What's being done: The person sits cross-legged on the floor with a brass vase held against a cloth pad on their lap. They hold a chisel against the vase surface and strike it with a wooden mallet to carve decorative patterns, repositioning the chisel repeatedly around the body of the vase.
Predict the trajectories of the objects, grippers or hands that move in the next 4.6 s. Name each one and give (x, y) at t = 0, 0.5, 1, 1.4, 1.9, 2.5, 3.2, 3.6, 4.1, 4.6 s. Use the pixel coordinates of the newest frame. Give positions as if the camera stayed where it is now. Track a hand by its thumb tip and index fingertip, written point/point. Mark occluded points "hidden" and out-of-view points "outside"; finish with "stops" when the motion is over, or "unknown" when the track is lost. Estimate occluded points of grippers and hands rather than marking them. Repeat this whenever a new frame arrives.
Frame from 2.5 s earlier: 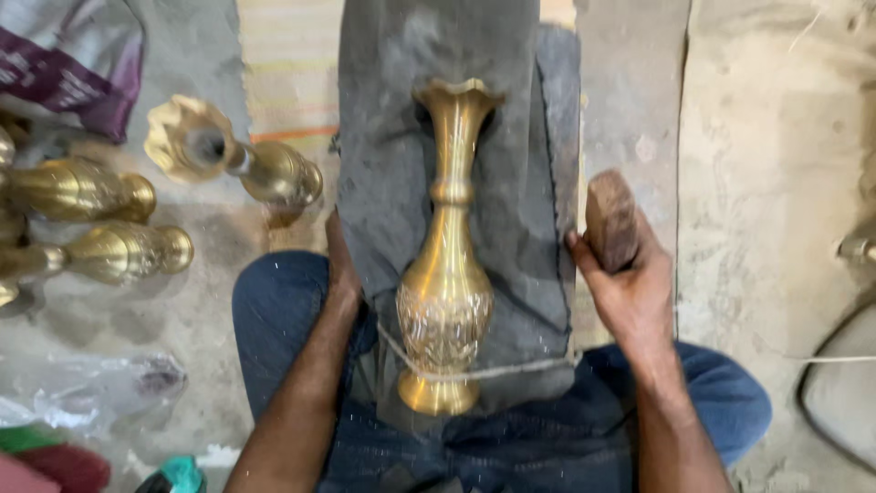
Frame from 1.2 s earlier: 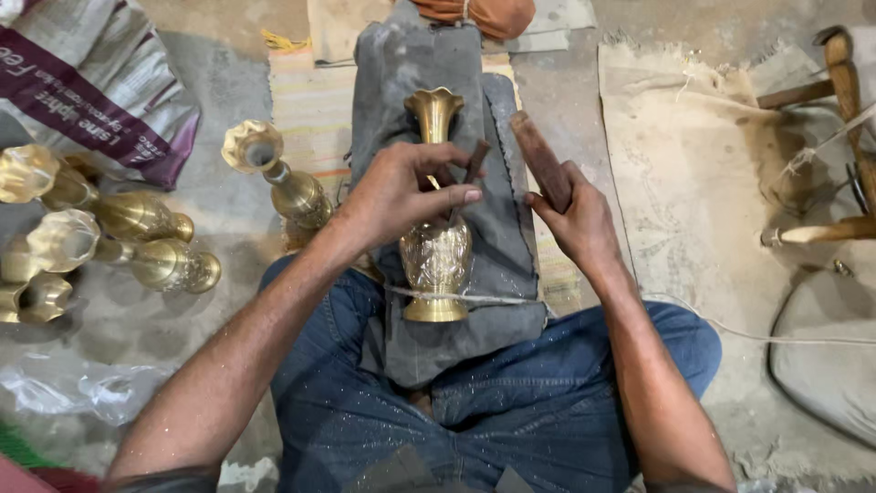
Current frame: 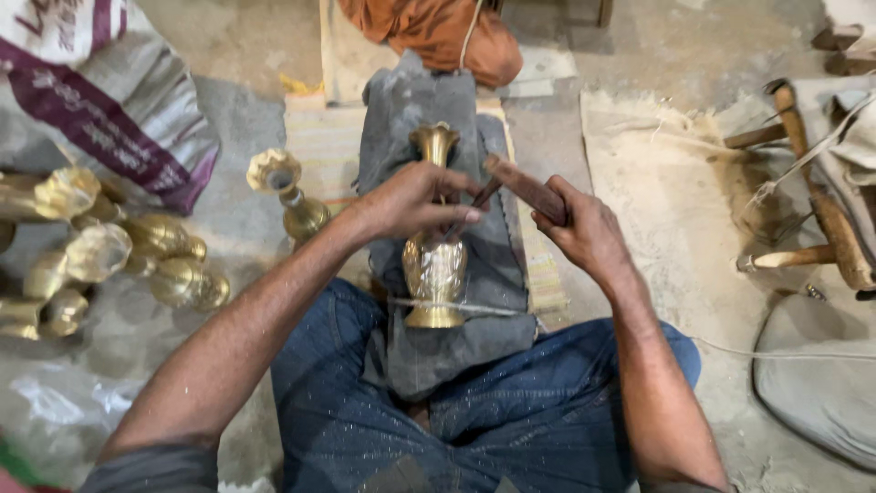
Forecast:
wooden mallet stick: (528, 192) (522, 180) (527, 182) (520, 189) (533, 184) (511, 186) (509, 183) (508, 179) (515, 186) (524, 188)
small metal chisel: (478, 203) (477, 197) (475, 202) (472, 206) (462, 212) (455, 212) (452, 213) (449, 212) (452, 215) (454, 223)
left hand: (476, 219)/(484, 206) (473, 216)/(481, 206) (471, 224)/(481, 209) (469, 226)/(477, 212) (459, 232)/(468, 218) (454, 231)/(464, 218) (452, 231)/(464, 217) (448, 231)/(459, 215) (448, 237)/(458, 216) (454, 244)/(464, 223)
right hand: (536, 217)/(552, 202) (535, 206)/(547, 188) (529, 207)/(550, 191) (533, 214)/(545, 195) (524, 211)/(546, 193) (522, 215)/(535, 192) (515, 212)/(531, 190) (517, 211)/(533, 189) (516, 223)/(537, 201) (520, 219)/(543, 204)

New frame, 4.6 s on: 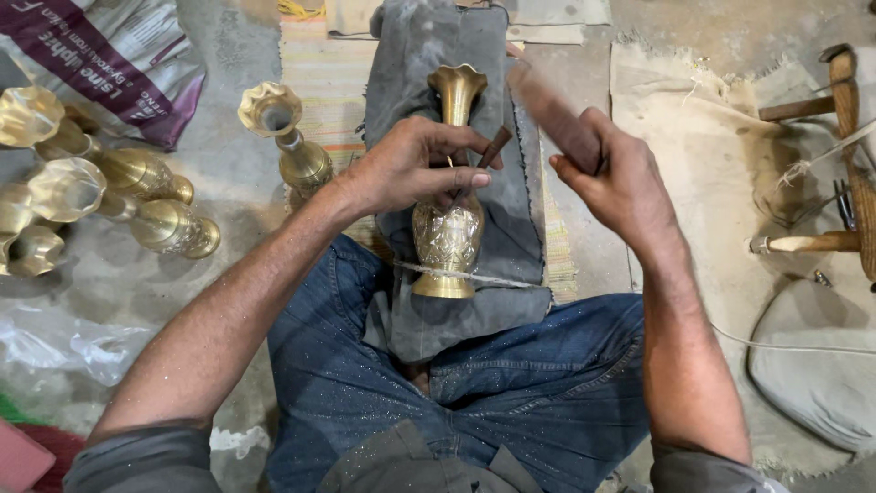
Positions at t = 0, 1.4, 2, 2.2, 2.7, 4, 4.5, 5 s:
wooden mallet stick: (563, 126) (504, 182) (559, 175) (569, 172) (576, 166) (595, 171) (558, 179) (482, 209)
small metal chisel: (485, 159) (431, 117) (450, 141) (495, 151) (518, 177) (509, 185) (505, 181) (409, 139)
engraved brass vase: (449, 208) (459, 201) (468, 214) stops
left hand: (484, 182)/(494, 160) (434, 106)/(435, 88) (470, 132)/(469, 117) (497, 178)/(495, 156) (516, 192)/(518, 172) (511, 201)/(511, 182) (506, 197)/(508, 177) (414, 136)/(409, 122)
right hand: (554, 161)/(581, 146) (483, 219)/(516, 181) (538, 207)/(542, 197) (552, 205)/(583, 182) (566, 200)/(588, 173) (563, 207)/(578, 200) (559, 214)/(578, 199) (480, 253)/(492, 210)

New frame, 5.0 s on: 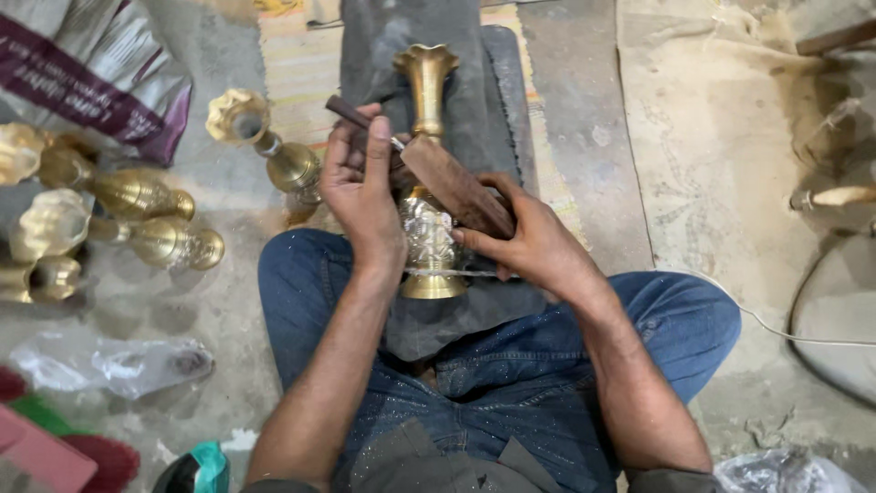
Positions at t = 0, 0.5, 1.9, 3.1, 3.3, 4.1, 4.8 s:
wooden mallet stick: (463, 192) (484, 132) (493, 88) (500, 80) (491, 52) (421, 39) (421, 53)
small metal chisel: (370, 125) (343, 141) (524, 250) (348, 181) (361, 160) (380, 173) (381, 179)
left hand: (373, 121)/(369, 105) (364, 143)/(360, 129) (525, 269)/(537, 241) (383, 173)/(377, 170) (385, 162)/(374, 150) (397, 169)/(367, 163) (401, 174)/(372, 170)
right hand: (462, 241)/(476, 192) (478, 184)/(514, 164) (467, 136)/(492, 111) (478, 117)/(508, 92) (494, 108)/(521, 76) (433, 25)/(420, 20) (443, 50)/(403, 29)

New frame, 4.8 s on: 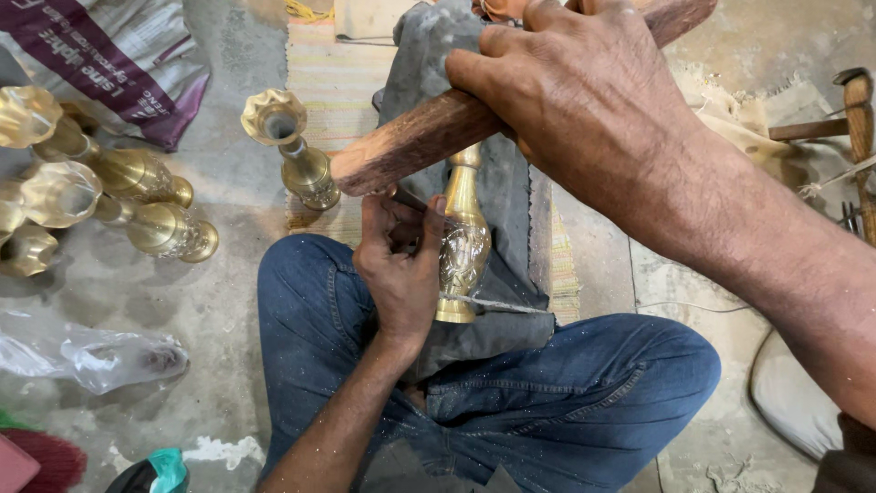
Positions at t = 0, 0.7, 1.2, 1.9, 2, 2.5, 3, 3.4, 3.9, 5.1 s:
wooden mallet stick: (493, 104) (502, 115) (480, 114) (512, 98) (512, 99) (522, 103) (509, 98) (527, 89) (569, 117) (557, 110)
small metal chisel: (418, 205) (424, 210) (425, 205) (430, 200) (430, 200) (429, 193) (437, 186) (447, 179) (466, 176) (492, 156)
left hand: (438, 204)/(410, 196) (443, 206)/(416, 200) (443, 203)/(421, 212) (447, 199)/(422, 205) (447, 198)/(424, 206) (452, 200)/(433, 198) (458, 193)/(434, 195) (466, 194)/(446, 180) (480, 193)/(466, 174) (502, 187)/(487, 162)
right hand: (512, 105)/(483, 82) (521, 107)/(507, 87) (504, 106)/(498, 87) (544, 94)/(533, 67) (549, 100)/(539, 72) (532, 94)/(524, 86) (549, 120)/(542, 88) (556, 110)/(554, 85) (589, 117)/(577, 98) (578, 152)/(575, 116)

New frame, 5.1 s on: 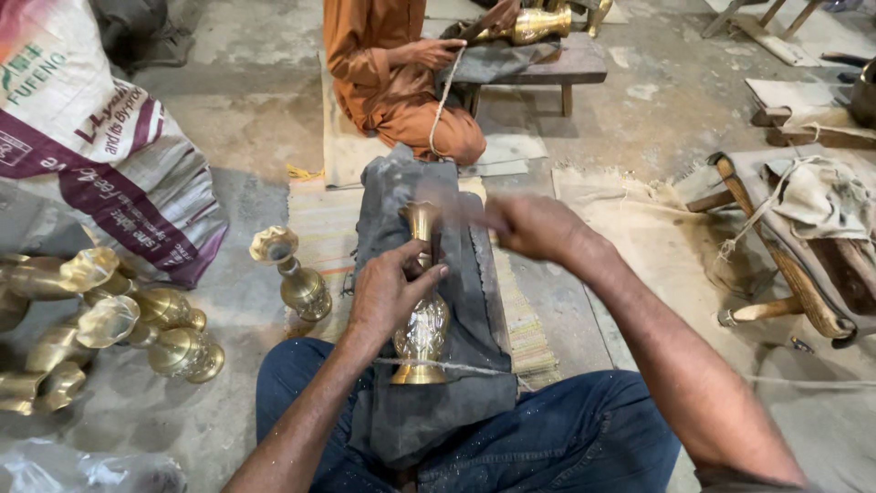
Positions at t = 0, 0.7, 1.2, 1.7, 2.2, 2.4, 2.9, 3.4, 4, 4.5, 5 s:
wooden mallet stick: (479, 215) (490, 227) (457, 313) (473, 242) (460, 216) (458, 215) (451, 222) (463, 220) (459, 207) (486, 222) (493, 208)
small metal chisel: (434, 252) (385, 240) (397, 309) (395, 280) (396, 284) (398, 287) (399, 287) (403, 284) (407, 273) (416, 274) (427, 269)
left hand: (444, 273)/(432, 257) (398, 255)/(395, 235) (400, 323)/(395, 307) (412, 286)/(398, 268) (410, 287)/(395, 289) (412, 289)/(394, 287) (416, 292)/(398, 288) (417, 287)/(400, 292) (424, 283)/(405, 280) (429, 284)/(412, 273) (439, 283)/(425, 267)
right hand: (501, 241)/(493, 217) (485, 263)/(496, 233) (431, 329)/(442, 306) (479, 276)/(491, 247) (470, 210)/(466, 203) (458, 205)/(462, 203) (454, 215)/(451, 207) (463, 207)/(460, 200) (483, 213)/(476, 203) (495, 221)/(493, 206) (505, 228)/(503, 211)

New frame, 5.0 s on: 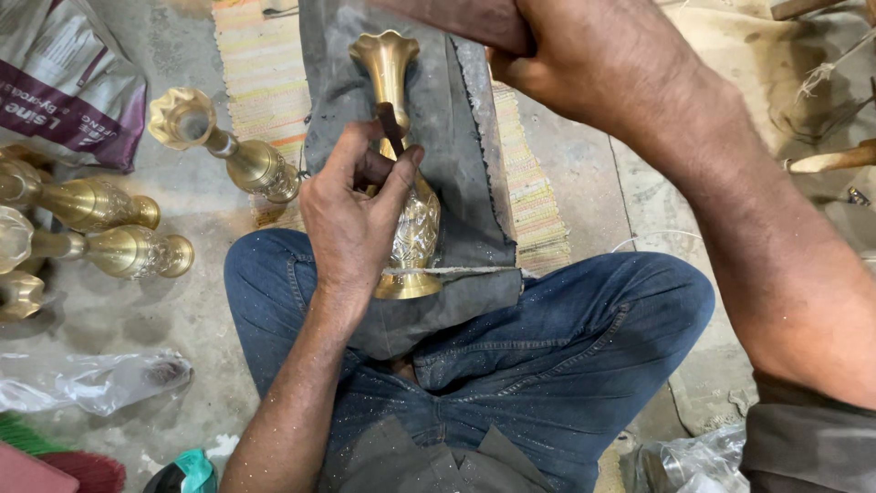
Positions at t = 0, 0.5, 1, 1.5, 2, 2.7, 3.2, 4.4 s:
wooden mallet stick: (493, 21) (512, 68) (506, 69) (534, 55) (539, 96) (439, 318) (415, 320) (575, 111)
small metal chisel: (394, 137) (403, 136) (415, 138) (419, 141) (424, 147) (262, 235) (379, 148) (436, 167)
engraved brass vase: (413, 194) (413, 194) (413, 194) (413, 194) (413, 194) (399, 186) (398, 193) (395, 214)
left hand: (414, 158)/(390, 134) (421, 156)/(399, 139) (431, 162)/(408, 137) (434, 163)/(412, 142) (441, 163)/(414, 144) (270, 225)/(256, 216) (394, 191)/(384, 144) (437, 199)/(441, 157)
right hand: (514, 59)/(511, 26) (523, 71)/(524, 47) (519, 87)/(524, 46) (540, 102)/(543, 65) (547, 100)/(556, 74) (459, 308)/(441, 271) (443, 322)/(414, 287) (553, 185)/(569, 161)

